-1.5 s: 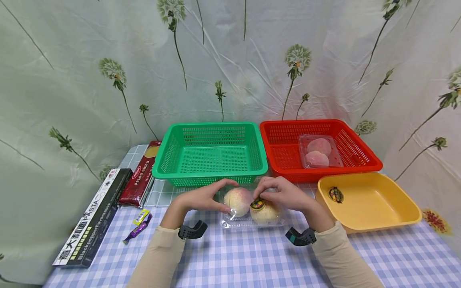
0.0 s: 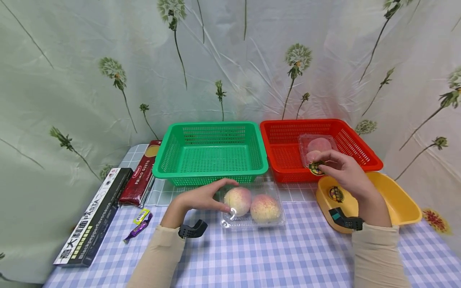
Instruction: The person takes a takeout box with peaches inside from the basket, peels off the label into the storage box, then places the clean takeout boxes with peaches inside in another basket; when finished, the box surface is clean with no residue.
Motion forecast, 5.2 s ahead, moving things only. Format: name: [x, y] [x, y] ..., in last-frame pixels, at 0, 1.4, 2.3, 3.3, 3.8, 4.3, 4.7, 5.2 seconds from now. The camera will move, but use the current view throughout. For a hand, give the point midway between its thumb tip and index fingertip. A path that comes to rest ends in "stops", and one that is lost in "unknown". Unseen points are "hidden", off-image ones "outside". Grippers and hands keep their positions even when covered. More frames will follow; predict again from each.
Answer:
clear plastic box of yellow-pink peaches: [252, 206] [252, 205] [252, 206] [262, 214] [268, 216] [277, 192] [282, 158] [288, 145]
round black and gold label: [316, 168] [353, 192] stops
left hand: [233, 198] [233, 198] [232, 195] [245, 191] [250, 193] [250, 175] [255, 150] [271, 134]
right hand: [315, 164] [353, 190] [373, 167] [366, 162] [366, 162] unknown

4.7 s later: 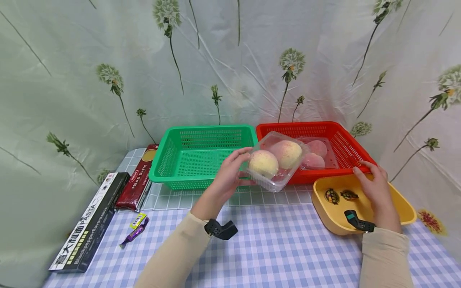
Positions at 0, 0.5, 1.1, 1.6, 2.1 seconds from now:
clear plastic box of yellow-pink peaches: [277, 160] [282, 147] [294, 146] [297, 150] [296, 155]
clear plastic box of pink peaches: [316, 154] [316, 154] [316, 154] [327, 153] [329, 153]
left hand: [250, 153] [266, 137] [284, 140] [286, 149] [289, 148]

